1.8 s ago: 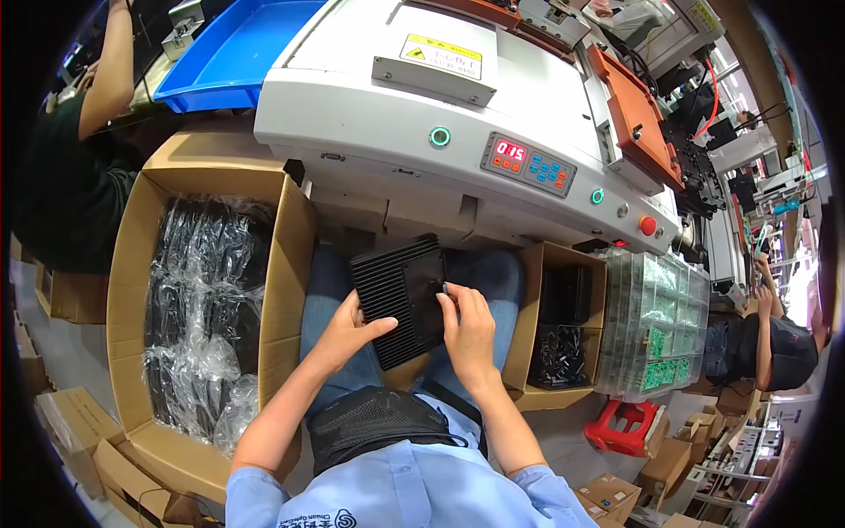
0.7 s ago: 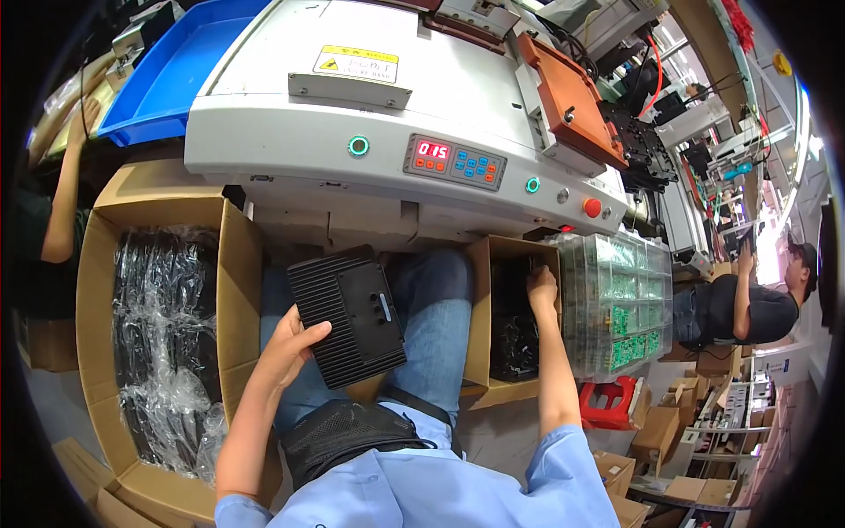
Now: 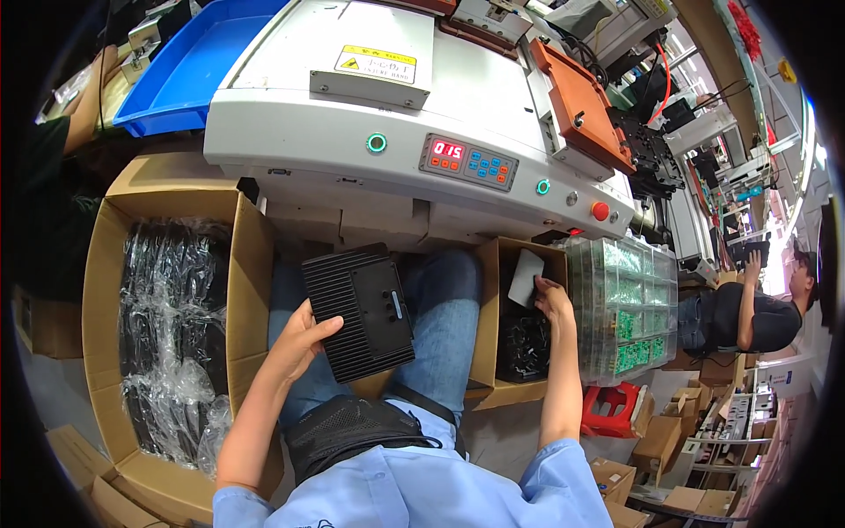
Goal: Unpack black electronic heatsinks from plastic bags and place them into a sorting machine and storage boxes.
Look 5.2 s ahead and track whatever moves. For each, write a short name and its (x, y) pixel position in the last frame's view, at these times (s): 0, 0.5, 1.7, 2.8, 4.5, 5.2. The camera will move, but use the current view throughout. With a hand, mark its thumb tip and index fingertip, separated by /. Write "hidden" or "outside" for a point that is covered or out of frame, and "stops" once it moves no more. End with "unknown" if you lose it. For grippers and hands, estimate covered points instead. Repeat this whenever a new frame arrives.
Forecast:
black ribbed heatsink plate: (358, 313) (365, 309) (347, 306) (346, 347) (591, 94) (582, 98)
small glossy black cover: (526, 277) (523, 286) (523, 275) (365, 371) hidden hidden
left hand: (341, 319)/(338, 296) (347, 315)/(346, 294) (336, 313)/(335, 294) (326, 319)/(337, 312) (322, 308)/(340, 320) (314, 310)/(330, 317)
right hand: (538, 274)/(534, 277) (509, 290)/(529, 272) (512, 277)/(528, 266) (378, 410)/(349, 346) (590, 92)/(597, 105) (593, 84)/(597, 96)

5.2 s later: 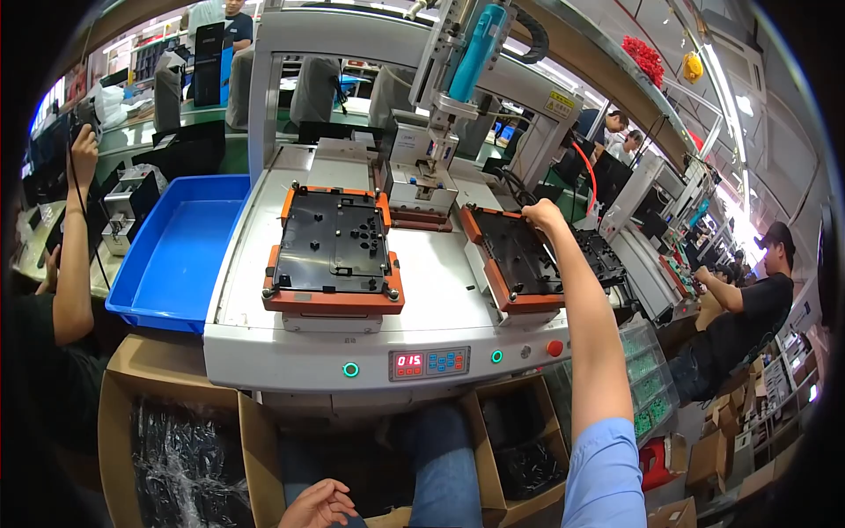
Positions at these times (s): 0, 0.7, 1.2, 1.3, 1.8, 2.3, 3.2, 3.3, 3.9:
right hand: (525, 212)/(532, 221) (565, 280)/(571, 285) (566, 276)/(563, 278) (565, 277)/(562, 279) (462, 384)/(488, 357) (428, 443)/(421, 436) (371, 504)/(371, 499) stops

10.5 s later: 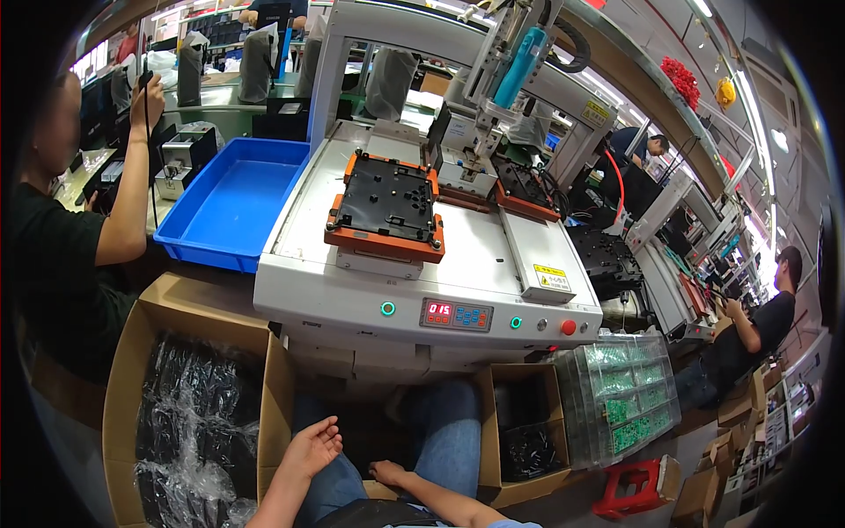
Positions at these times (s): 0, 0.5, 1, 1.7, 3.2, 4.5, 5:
black ribbed heatsink plate: (388, 199) (388, 199) (388, 199) (388, 199) (392, 199) (668, 251) (617, 252)
left hand: (323, 422)/(333, 419) (323, 422)/(333, 419) (323, 422)/(332, 419) (324, 421)/(333, 418) (331, 420)/(340, 418) (291, 402)/(298, 393) (214, 410)/(204, 397)
right hand: (368, 471)/(369, 469) (369, 471)/(369, 469) (369, 471)/(369, 469) (464, 277)/(453, 266) (417, 195)/(441, 214) (669, 269)/(672, 266) (623, 261)/(634, 269)

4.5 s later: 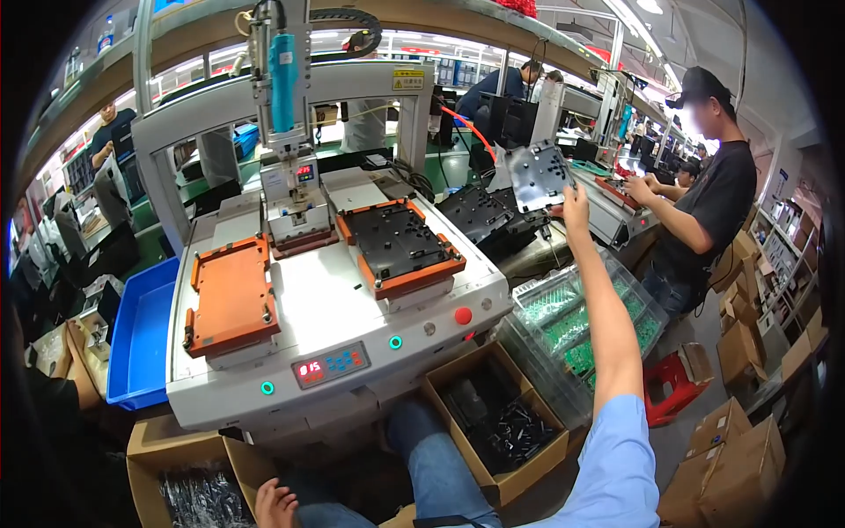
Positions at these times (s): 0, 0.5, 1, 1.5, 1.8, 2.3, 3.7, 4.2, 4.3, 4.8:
black ribbed heatsink plate: (399, 240) (399, 240) (399, 240) (399, 240) (399, 240) (401, 238) (520, 175) hidden hidden hidden
black ribbed heatsink plate: (539, 176) (475, 211) (475, 211) (475, 211) (475, 211) (475, 211) (475, 211) hidden hidden hidden
left hand: (269, 490)/(273, 480) (229, 521)/(218, 515) (255, 523)/(255, 518) (270, 518)/(273, 513) (272, 516)/(274, 510) (269, 524)/(268, 514) (254, 457)/(256, 449) (279, 506)/(274, 505) (286, 503)/(274, 500) (288, 505)/(278, 504)
right hand: (565, 186)/(570, 180) (518, 202)/(535, 202) (439, 252)/(445, 243) (443, 247)/(445, 244) (457, 239)/(455, 241) (400, 197)/(411, 200) (543, 171)/(549, 170) (569, 190)/(566, 179) (552, 170)/(547, 159) (411, 473)/(399, 471)

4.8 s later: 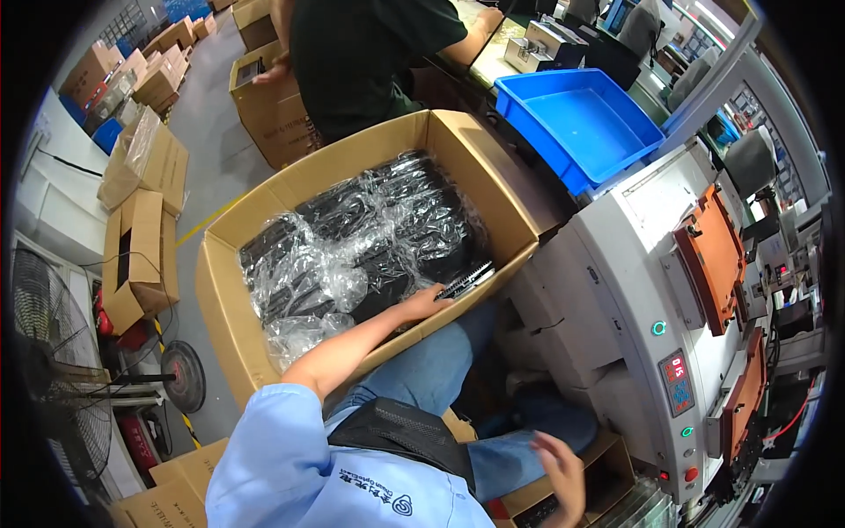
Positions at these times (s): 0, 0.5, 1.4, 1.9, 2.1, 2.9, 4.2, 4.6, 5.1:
black ribbed heatsink plate: (465, 280) (466, 276) (377, 214) (364, 201) (367, 184) (553, 424) (525, 367) (527, 369) (526, 383)
small black plastic insert: hidden hidden hidden hidden hidden hidden hidden (563, 523) (567, 423)
left hand: (452, 302)/(443, 286) (450, 301)/(447, 279) (389, 245)/(361, 219) (387, 215)/(355, 185) (372, 200)/(364, 181) (513, 387)/(517, 389) (505, 365)/(519, 337) (507, 369)/(518, 344) (509, 385)/(520, 361)
right hand: (543, 452)/(541, 437) (471, 409)/(475, 404) (469, 404)/(473, 400) (457, 396)/(462, 394) (464, 396)/(467, 394) (566, 443)/(573, 437) (537, 517)/(543, 518) (560, 525)/(562, 527) (562, 436)/(574, 432)

